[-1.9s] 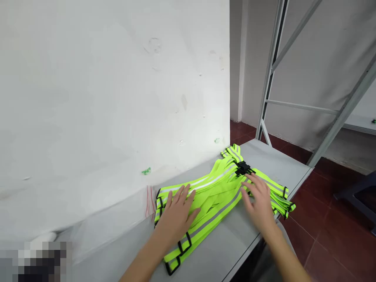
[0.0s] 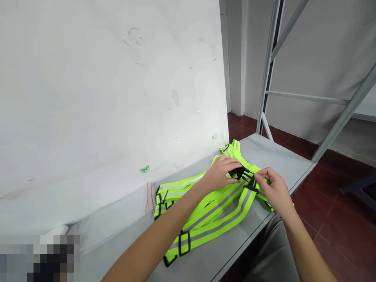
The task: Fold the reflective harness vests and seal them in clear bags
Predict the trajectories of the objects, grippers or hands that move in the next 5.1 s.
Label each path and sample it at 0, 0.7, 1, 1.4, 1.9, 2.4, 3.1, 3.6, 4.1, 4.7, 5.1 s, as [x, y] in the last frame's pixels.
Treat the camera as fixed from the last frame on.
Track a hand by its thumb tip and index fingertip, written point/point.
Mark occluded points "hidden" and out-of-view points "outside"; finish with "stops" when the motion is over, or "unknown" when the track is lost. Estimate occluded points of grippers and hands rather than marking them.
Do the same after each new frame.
neon yellow reflective harness vest: [226, 200] [228, 202] [228, 202] [225, 196] [228, 197] [228, 192] [233, 180] [217, 200] [165, 234] [211, 211] [211, 208]
left hand: [242, 183]/[243, 167] [246, 183]/[248, 171] [248, 181]/[251, 172] [240, 181]/[250, 165] [240, 181]/[249, 158] [233, 147]/[228, 147] [217, 128]/[213, 131] [137, 174]/[133, 179] unknown
right hand: [255, 174]/[256, 177] [255, 173]/[256, 177] [256, 171]/[257, 176] [257, 171]/[258, 174] [257, 171]/[256, 172] [261, 180]/[263, 175] [285, 176]/[293, 176] unknown

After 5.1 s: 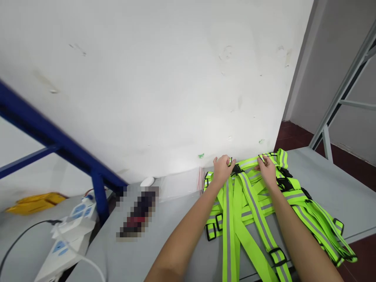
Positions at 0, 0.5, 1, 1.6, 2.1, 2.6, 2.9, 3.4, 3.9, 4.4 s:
neon yellow reflective harness vest: [247, 208] [242, 206] [240, 206] [247, 203] [241, 191] [220, 221] [227, 223] [236, 212] [231, 221] [226, 224]
left hand: [234, 160]/[228, 164] [239, 168]/[240, 162] [244, 171]/[237, 168] [246, 172]/[243, 166] [232, 159]/[237, 167] [200, 195]/[208, 193] [198, 200]/[201, 195] [201, 201]/[205, 198] [210, 209]/[212, 203] [210, 212]/[213, 208]
right hand: [258, 158]/[260, 155] [259, 158]/[263, 155] [254, 159]/[255, 156] [261, 152]/[258, 151] [234, 141]/[238, 136] [228, 255]/[226, 195] [263, 240]/[250, 207] [279, 187]/[267, 184] [211, 193]/[223, 197] [197, 203]/[207, 198]

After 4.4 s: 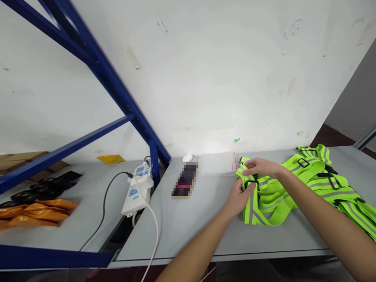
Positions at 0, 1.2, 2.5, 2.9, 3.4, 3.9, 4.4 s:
neon yellow reflective harness vest: [270, 196] [270, 183] [272, 180] [271, 181] [270, 184] [270, 182] [274, 183]
left hand: [256, 184]/[254, 182] [247, 177]/[241, 175] [245, 174]/[244, 170] [242, 171]/[243, 170] [242, 172]/[243, 171] [242, 176]/[248, 172] [249, 183]/[254, 175]
right hand: [243, 174]/[250, 173] [249, 210]/[245, 210] [248, 173]/[247, 171] [244, 178]/[246, 171] [243, 183]/[247, 181] [245, 176]/[244, 177] [252, 169]/[250, 168]

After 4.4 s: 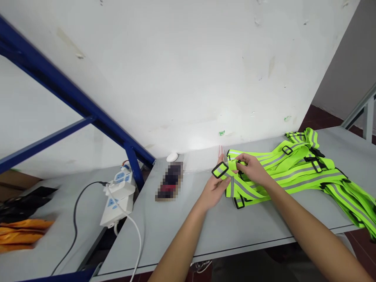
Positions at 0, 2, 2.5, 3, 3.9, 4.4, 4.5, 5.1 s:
neon yellow reflective harness vest: [258, 176] [243, 170] [246, 172] [249, 171] [241, 176] [243, 175] [242, 175] [247, 177]
right hand: [236, 164]/[235, 163] [220, 181]/[233, 181] [239, 177]/[245, 177] [235, 186]/[229, 185] [243, 185]/[235, 177] [256, 179]/[239, 173] [255, 180]/[239, 174] [250, 180]/[244, 176]

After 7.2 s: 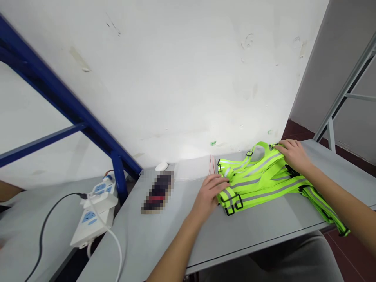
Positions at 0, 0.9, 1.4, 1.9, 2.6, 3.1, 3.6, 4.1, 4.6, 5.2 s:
neon yellow reflective harness vest: [250, 176] [252, 191] [262, 185] [266, 141] [231, 188] [239, 186] [232, 179] stops
left hand: [221, 189]/[231, 187] [248, 215]/[245, 192] [258, 201]/[262, 184] [261, 141]/[269, 157] [211, 210]/[225, 198] [227, 223]/[224, 199] [193, 216]/[203, 197] [207, 201]/[203, 188] [202, 194]/[200, 196] [215, 181]/[217, 180]
right hand: [287, 152]/[276, 147] [264, 215]/[255, 207] [276, 203]/[267, 201] [273, 118]/[272, 123] [262, 161]/[270, 161] [262, 165]/[268, 167] [261, 162]/[272, 164] [263, 165]/[270, 167] [262, 167]/[264, 165] [261, 167]/[259, 167]

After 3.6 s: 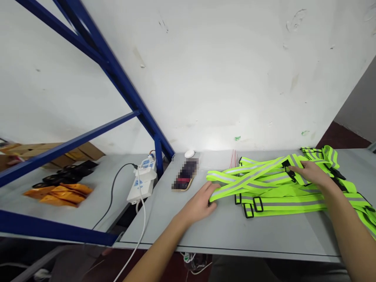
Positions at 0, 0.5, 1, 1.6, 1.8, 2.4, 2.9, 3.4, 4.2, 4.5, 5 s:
neon yellow reflective harness vest: [253, 177] [255, 179] [253, 179] [255, 177] [252, 178] [262, 182] [267, 197] [255, 206] [257, 206] [256, 205] [255, 199]
left hand: [212, 203]/[222, 188] [226, 192]/[223, 179] [221, 185]/[219, 186] [237, 176]/[238, 175] [281, 177]/[271, 153] [276, 180]/[283, 172] [278, 190]/[282, 186] [263, 188]/[265, 183] unknown
right hand: [288, 166]/[302, 170] [290, 169]/[299, 173] [289, 171]/[291, 169] [288, 171]/[284, 170] [288, 170]/[283, 165] [286, 161]/[279, 152] [275, 151]/[266, 142] [272, 173]/[253, 164] [265, 182]/[263, 170] [268, 176]/[262, 172] [272, 165]/[268, 160]

